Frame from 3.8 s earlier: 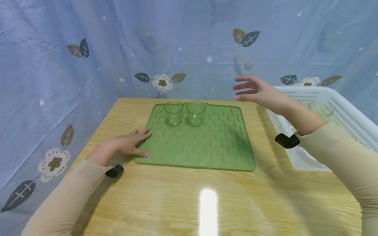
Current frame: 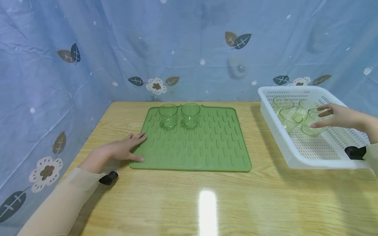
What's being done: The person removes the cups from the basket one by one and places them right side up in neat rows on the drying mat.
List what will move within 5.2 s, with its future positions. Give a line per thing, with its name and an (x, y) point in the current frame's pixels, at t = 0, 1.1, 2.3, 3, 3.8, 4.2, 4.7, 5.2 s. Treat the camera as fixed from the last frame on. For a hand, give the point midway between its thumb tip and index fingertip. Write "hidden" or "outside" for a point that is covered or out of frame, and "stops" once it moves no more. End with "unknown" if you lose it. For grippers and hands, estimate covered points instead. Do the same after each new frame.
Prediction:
clear green glass cup: hidden (326, 101) (296, 89) (264, 87) (233, 98) (225, 104) (221, 109) (218, 112)

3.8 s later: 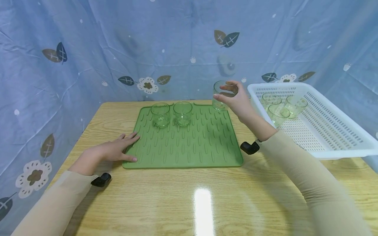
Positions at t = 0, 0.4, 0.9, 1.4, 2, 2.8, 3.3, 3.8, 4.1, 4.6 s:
clear green glass cup: (223, 96) (216, 102) (213, 107) (210, 110) (208, 111) (206, 115) stops
right hand: (222, 87) (215, 94) (212, 99) (208, 102) (207, 103) (205, 108) (205, 108) (207, 106) (214, 102) (224, 90)

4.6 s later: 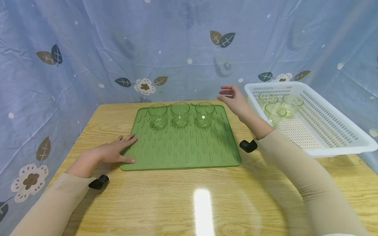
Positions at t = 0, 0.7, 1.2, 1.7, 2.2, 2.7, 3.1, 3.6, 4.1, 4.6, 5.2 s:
clear green glass cup: (275, 115) (275, 115) (275, 115) (275, 115) (275, 115) (275, 115) (275, 114) (276, 112) (281, 106) (282, 101) (278, 97)
right hand: (221, 91) (258, 79) (287, 82) (286, 96) (280, 106) (276, 114) (277, 113) (279, 110) (286, 102) (286, 96) (282, 91)

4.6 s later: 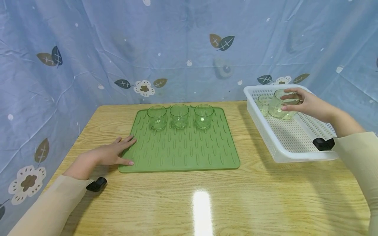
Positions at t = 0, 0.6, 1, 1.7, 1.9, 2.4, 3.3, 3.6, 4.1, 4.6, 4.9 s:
clear green glass cup: (280, 104) (277, 99) (270, 98) (249, 97) (244, 95) (225, 98) (186, 116) (175, 122) (162, 135) (157, 143) (153, 143)
right hand: (285, 98) (281, 93) (273, 93) (247, 90) (241, 88) (221, 92) (181, 110) (171, 116) (158, 130) (153, 138) (149, 138)

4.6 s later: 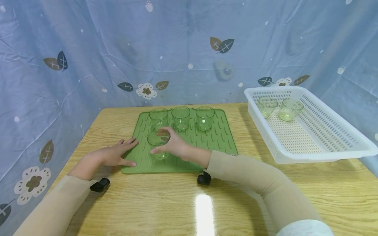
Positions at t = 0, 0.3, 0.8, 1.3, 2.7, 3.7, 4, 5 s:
right hand: (155, 139) (151, 140) (150, 141) (151, 141) (154, 141) (182, 121) (200, 108) (291, 78)

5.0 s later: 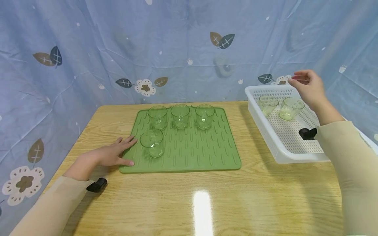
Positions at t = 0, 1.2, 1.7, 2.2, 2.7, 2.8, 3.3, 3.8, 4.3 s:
clear green glass cup: (291, 109) (289, 108) (288, 107) (288, 105) (291, 102) (291, 101) (294, 95) (294, 88) (292, 87)
right hand: (292, 74) (289, 100) (293, 102) (292, 98) (295, 94) (295, 93) (296, 85) (296, 76) (294, 75)

